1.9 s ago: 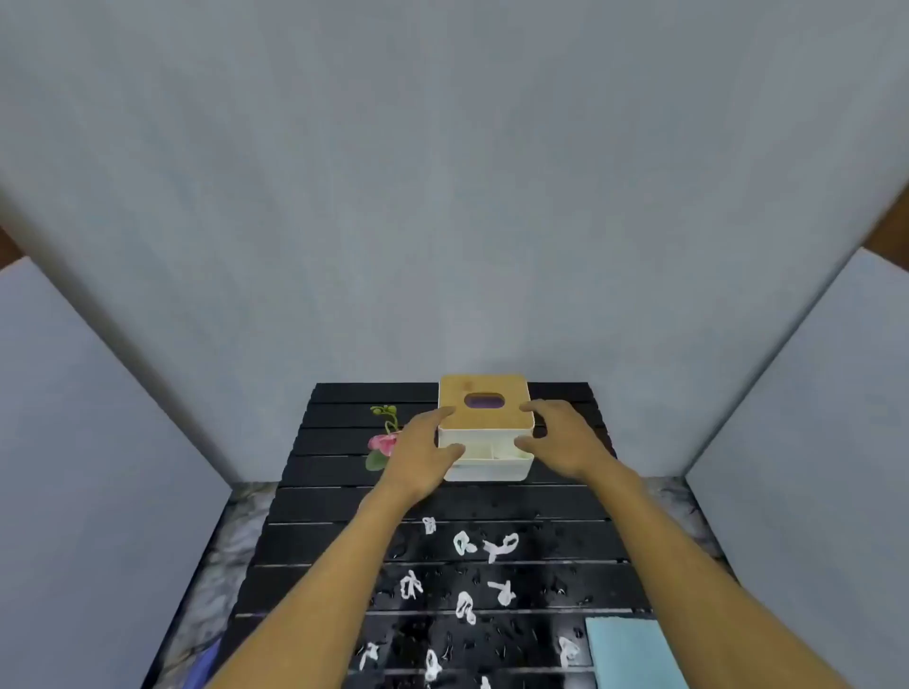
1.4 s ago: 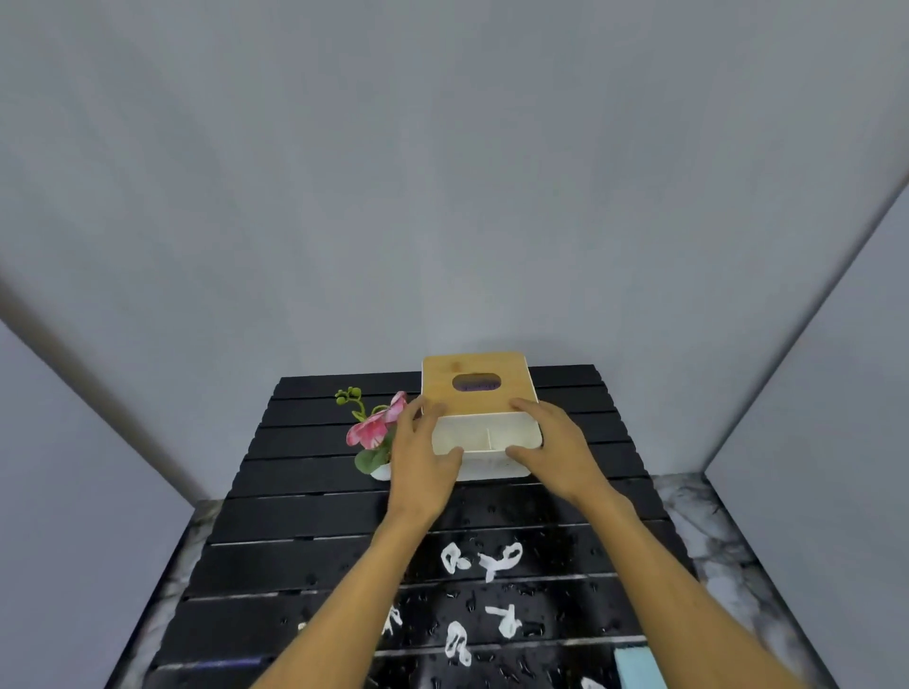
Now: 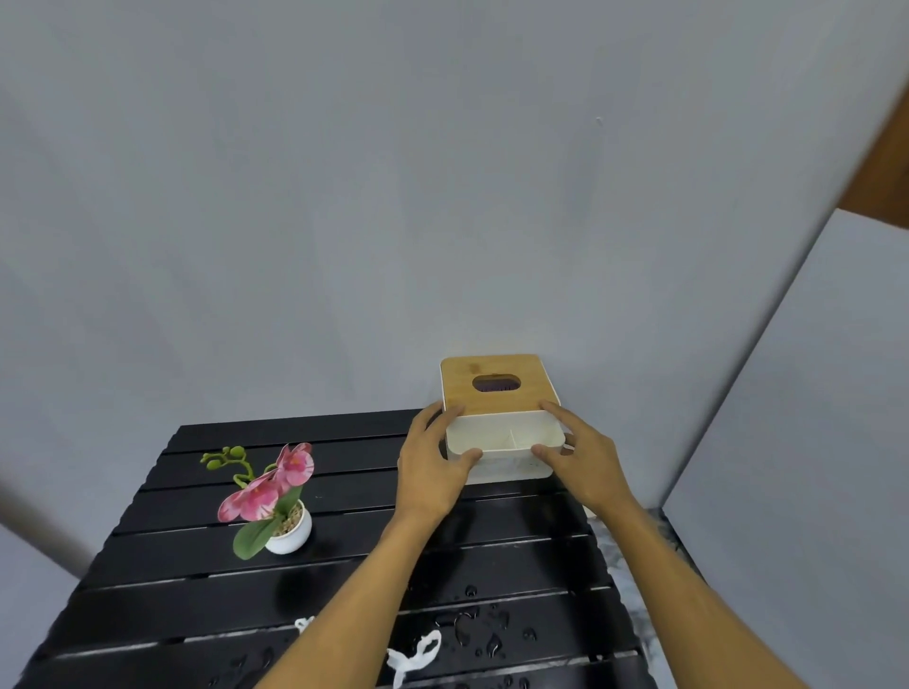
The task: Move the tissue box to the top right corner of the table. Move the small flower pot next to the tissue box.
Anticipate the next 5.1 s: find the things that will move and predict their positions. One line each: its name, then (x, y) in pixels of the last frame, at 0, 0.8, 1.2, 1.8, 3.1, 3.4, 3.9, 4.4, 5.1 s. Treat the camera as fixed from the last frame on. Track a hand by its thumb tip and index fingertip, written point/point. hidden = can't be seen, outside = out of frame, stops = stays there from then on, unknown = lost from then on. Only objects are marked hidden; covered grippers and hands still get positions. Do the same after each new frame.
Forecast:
small white pot with pink orchid: (273, 506) (273, 506) (273, 506) (278, 493) (406, 399) stops
left hand: (480, 449)/(462, 406) (340, 582)/(332, 535) (214, 607)/(212, 556) (221, 568)/(222, 527) (334, 476)/(338, 448) (332, 475)/(337, 448) (333, 476)/(338, 448) (337, 483)/(339, 456) outside
right hand: (535, 446)/(542, 402) (435, 509)/(450, 475) (268, 561)/(295, 511) (262, 531)/(283, 513) (403, 425)/(418, 412) (404, 418)/(419, 405) (402, 416)/(419, 399) (395, 479)/(413, 447) outside

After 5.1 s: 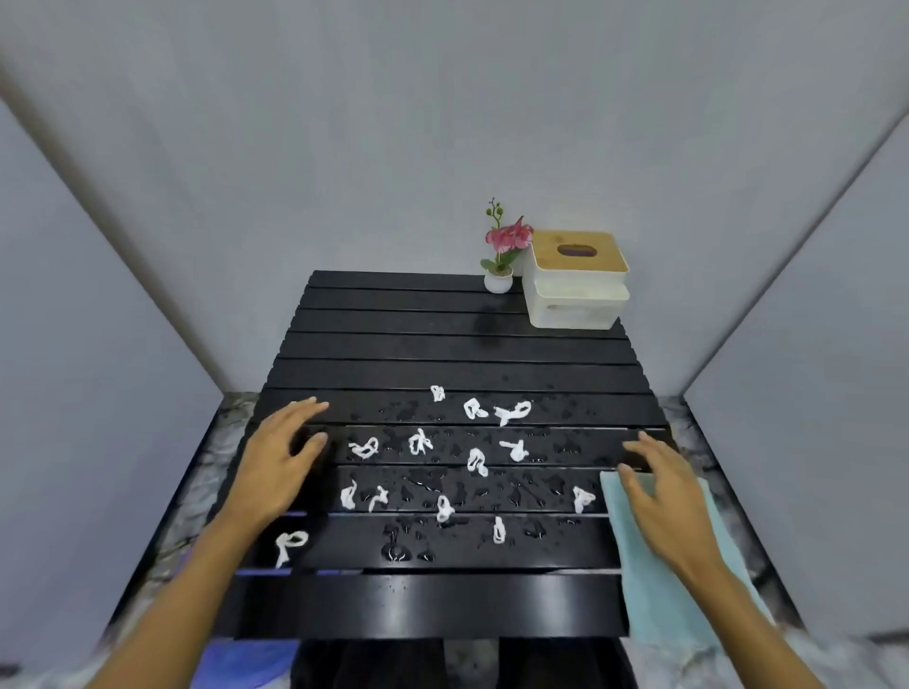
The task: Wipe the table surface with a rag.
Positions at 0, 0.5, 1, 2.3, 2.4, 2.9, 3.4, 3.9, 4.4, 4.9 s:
light blue rag: (676, 561) (683, 560) (632, 541) (638, 520) (637, 519) (634, 484) (615, 462) (529, 458) (454, 460) (588, 405)
long looped white paper scrap: (513, 412) (513, 412) (513, 412) (513, 412) (513, 412) (513, 412) (513, 412) (465, 426) hidden hidden
twisted white paper scrap: (420, 442) (420, 442) (420, 442) (420, 442) (420, 442) (420, 442) (420, 442) (420, 442) (392, 452) (393, 451)
twisted white paper scrap: (514, 450) (514, 450) (514, 450) (514, 450) (514, 450) (514, 450) (514, 450) (483, 443) (423, 460) (426, 460)
twisted white paper scrap: (582, 499) (582, 499) (562, 497) hidden hidden hidden hidden hidden hidden hidden
left hand: (323, 436)/(328, 402) (263, 519)/(269, 486) (265, 517)/(269, 482) (269, 504)/(275, 469) (278, 490)/(282, 456) (288, 477)/(292, 444) (291, 475)/(295, 442) (289, 475)/(293, 443) (288, 475)/(295, 445) (307, 418)/(305, 387)
right hand: (625, 470)/(624, 448) (631, 530)/(650, 485) (587, 510)/(605, 477) (604, 497)/(617, 461) (598, 497)/(613, 463) (609, 459)/(629, 433) (584, 440)/(608, 411) (497, 436)/(508, 412) (460, 425)/(451, 405) (570, 398)/(588, 378)

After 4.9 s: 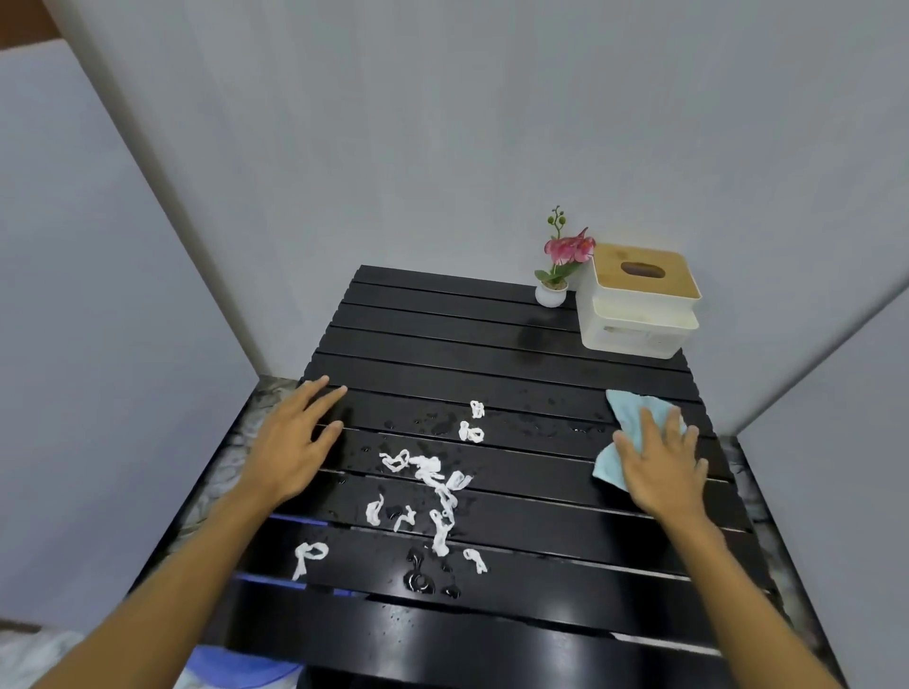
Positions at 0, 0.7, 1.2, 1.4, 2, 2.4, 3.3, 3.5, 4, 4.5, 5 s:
light blue rag: (642, 443) (611, 431) (495, 413) (456, 421) (623, 430) (662, 409) (426, 456) (417, 459) (479, 446) (605, 510) (589, 500)
left hand: (340, 420)/(342, 388) (345, 417)/(348, 390) (343, 419)/(348, 389) (343, 418)/(348, 389) (319, 424)/(322, 396) (345, 418)/(349, 388) stops
right hand: (623, 433)/(644, 412) (584, 416)/(601, 397) (480, 406)/(479, 387) (453, 412)/(439, 392) (629, 398)/(616, 398) (655, 405)/(663, 385) (419, 443)/(406, 414) (427, 446)/(408, 414) (519, 402)/(513, 355) (606, 473)/(613, 449) (571, 479)/(584, 440)

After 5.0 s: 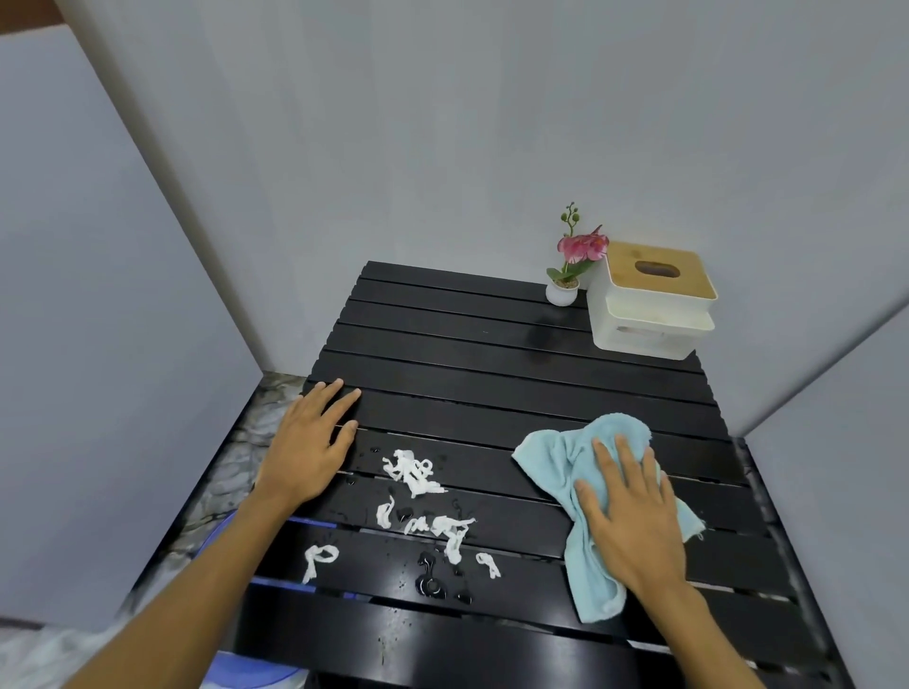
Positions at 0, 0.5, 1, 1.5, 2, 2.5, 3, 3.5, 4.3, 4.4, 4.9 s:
light blue rag: (604, 504) (503, 479) (629, 578) (543, 578) (423, 533) (457, 495) (483, 482) (398, 475) (386, 431) (382, 435) (336, 493)
loop-shaped white paper scrap: (318, 560) (318, 560) (318, 560) (318, 560) (318, 560) (318, 560) (318, 560) (318, 560) (318, 560) (318, 560) (294, 564)
left hand: (352, 420)/(354, 389) (335, 426)/(341, 394) (284, 535)/(297, 489) (283, 535)/(297, 489) (281, 535)/(297, 488) (279, 535)/(292, 487) (281, 535)/(293, 486) (281, 533)/(292, 484) (248, 572)/(252, 516) stops
right hand: (585, 483)/(598, 442) (540, 452)/(522, 433) (613, 576)/(607, 514) (510, 559)/(526, 512) (395, 522)/(410, 486) (478, 442)/(469, 415) (458, 460)/(480, 423) (381, 450)/(379, 421) (354, 420)/(349, 391) (348, 424)/(341, 397) (331, 468)/(287, 453)

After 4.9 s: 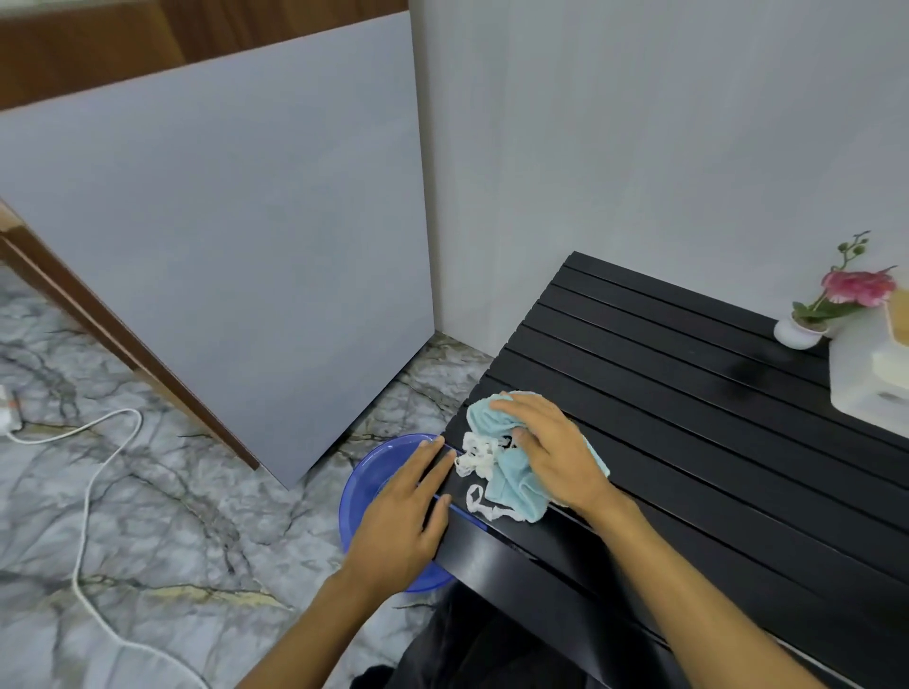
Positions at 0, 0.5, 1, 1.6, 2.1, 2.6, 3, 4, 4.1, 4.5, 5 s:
light blue rag: (524, 456) (585, 543) (553, 527) (421, 443) (472, 442) (407, 421) (413, 411) (574, 503) (585, 509) (687, 584) outside
left hand: (449, 494)/(456, 450) (449, 496)/(453, 451) (442, 491)/(443, 445) (353, 455)/(352, 419) (358, 470)/(359, 433) (346, 483)/(347, 446) (328, 480)/(332, 444) (483, 471)/(487, 431) (482, 473)/(488, 431) (485, 475)/(494, 440) (487, 478)/(494, 442)
right hand: (523, 432)/(492, 405) (568, 547)/(596, 460) (514, 537)/(557, 451) (406, 451)/(438, 410) (476, 442)/(495, 392) (402, 421)/(420, 376) (440, 373)/(438, 345) (526, 478)/(528, 448) (535, 484)/(538, 451) (616, 531)/(621, 496) (805, 674)/(800, 621)

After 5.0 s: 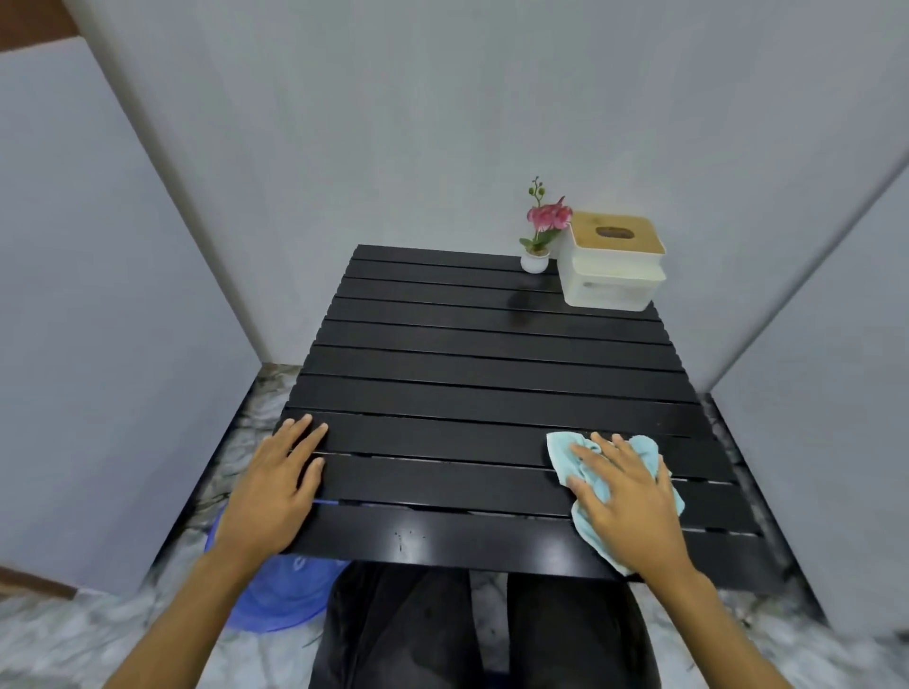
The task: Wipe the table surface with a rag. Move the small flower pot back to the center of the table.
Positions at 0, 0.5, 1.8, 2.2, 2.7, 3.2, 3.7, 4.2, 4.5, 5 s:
small white pot with pink orchid: (541, 232) (541, 232) (541, 232) (541, 232) (539, 236) (510, 260) (468, 283) (455, 286) stops
light blue rag: (614, 492) (678, 502) (637, 420) stops
left hand: (319, 458)/(321, 427) (356, 461)/(355, 425) (409, 314)/(405, 292) (415, 313)/(413, 295) (415, 313)/(413, 295) (414, 311)/(412, 297) (410, 331)/(409, 313) (405, 341)/(404, 320) (404, 341)/(404, 324) (529, 328)/(529, 288)
right hand: (576, 480)/(572, 450) (636, 483)/(631, 454) (520, 295)/(541, 272) (518, 267)/(541, 248) (524, 254)/(534, 253) (497, 279)/(509, 270) (456, 304)/(465, 294) (443, 306)/(454, 297) (470, 326)/(491, 301) (610, 311)/(635, 288)

